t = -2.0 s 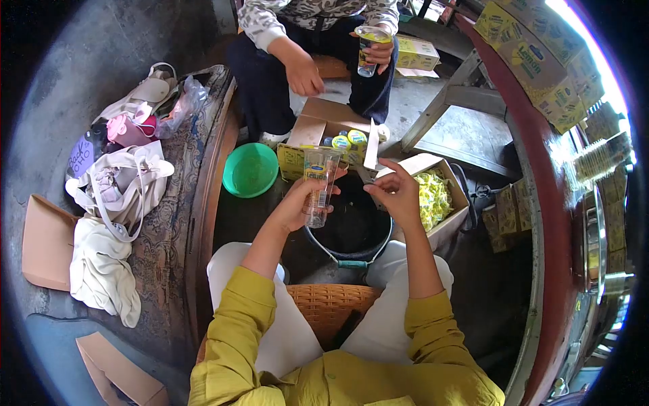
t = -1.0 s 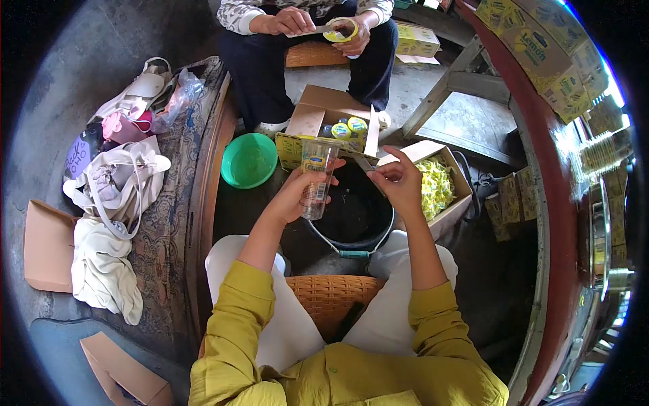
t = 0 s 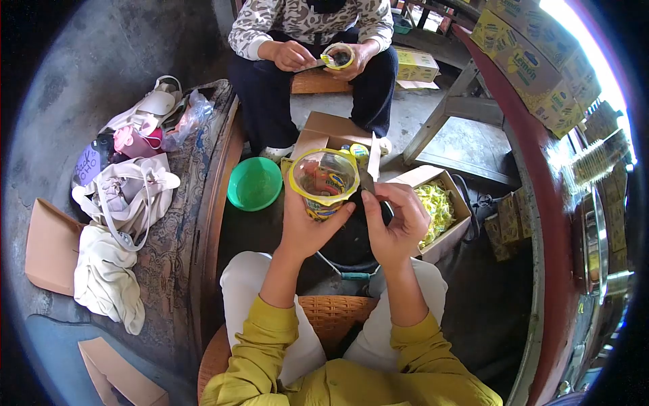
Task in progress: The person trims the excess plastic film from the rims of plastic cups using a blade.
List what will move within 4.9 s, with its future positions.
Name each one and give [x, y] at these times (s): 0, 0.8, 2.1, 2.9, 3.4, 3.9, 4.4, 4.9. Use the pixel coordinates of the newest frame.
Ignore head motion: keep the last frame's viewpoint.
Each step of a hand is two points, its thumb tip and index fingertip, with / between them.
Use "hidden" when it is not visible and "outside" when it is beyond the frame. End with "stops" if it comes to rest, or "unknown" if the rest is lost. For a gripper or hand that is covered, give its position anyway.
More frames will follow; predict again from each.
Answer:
clear plastic cup with yellow rim: [323, 183] [327, 187] [341, 189] [340, 188] [345, 191] [345, 194] [338, 192] [351, 198]
small metal blade: [367, 183] [376, 182] [383, 186] [381, 183] [387, 183] [402, 180] [384, 188] [394, 185]
left hand: [350, 209]/[312, 163] [350, 213]/[314, 164] [362, 216]/[317, 173] [359, 217]/[315, 171] [359, 222]/[322, 173] [360, 225]/[332, 171] [356, 223]/[322, 170] [361, 230]/[332, 178]
right hand: [367, 194]/[376, 186] [372, 200]/[383, 195] [373, 198]/[383, 201] [375, 198]/[384, 196] [380, 198]/[390, 196] [392, 198]/[405, 195] [374, 206]/[386, 204] [384, 199]/[396, 200]

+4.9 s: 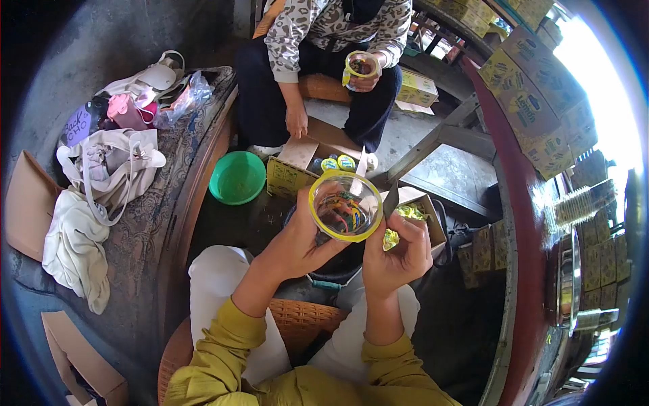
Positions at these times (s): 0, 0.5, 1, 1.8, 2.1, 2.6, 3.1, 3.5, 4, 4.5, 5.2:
clear plastic cup with yellow rim: [345, 207] [348, 212] [340, 205] [337, 206] [345, 215] [341, 214] [338, 213] [341, 217] [335, 212] [341, 220] [338, 220]
small metal blade: [390, 201] [392, 196] [389, 207] [382, 210] [392, 208] [386, 207] [383, 209] [391, 205] [382, 214] stops
left hand: [349, 240]/[329, 185] [352, 246]/[336, 188] [345, 239]/[335, 180] [357, 241]/[341, 182] [356, 249]/[347, 191] [350, 252]/[345, 192] [348, 249]/[342, 190] [350, 260]/[347, 196] [351, 252]/[336, 187] [352, 262]/[344, 193] [347, 263]/[343, 195]

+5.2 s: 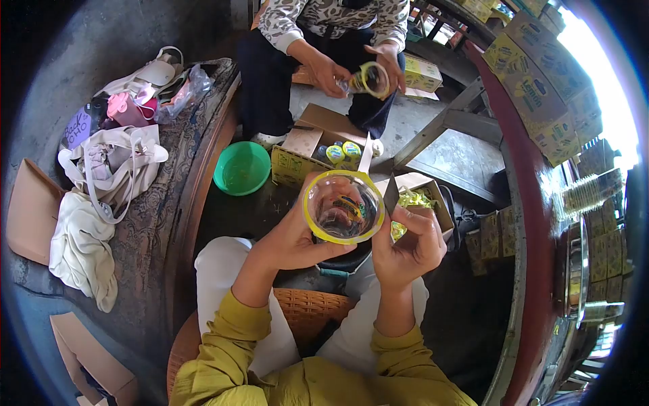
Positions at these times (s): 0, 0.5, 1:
left hand: [352, 251]/[347, 181] [348, 258]/[349, 185] [356, 247]/[334, 171]

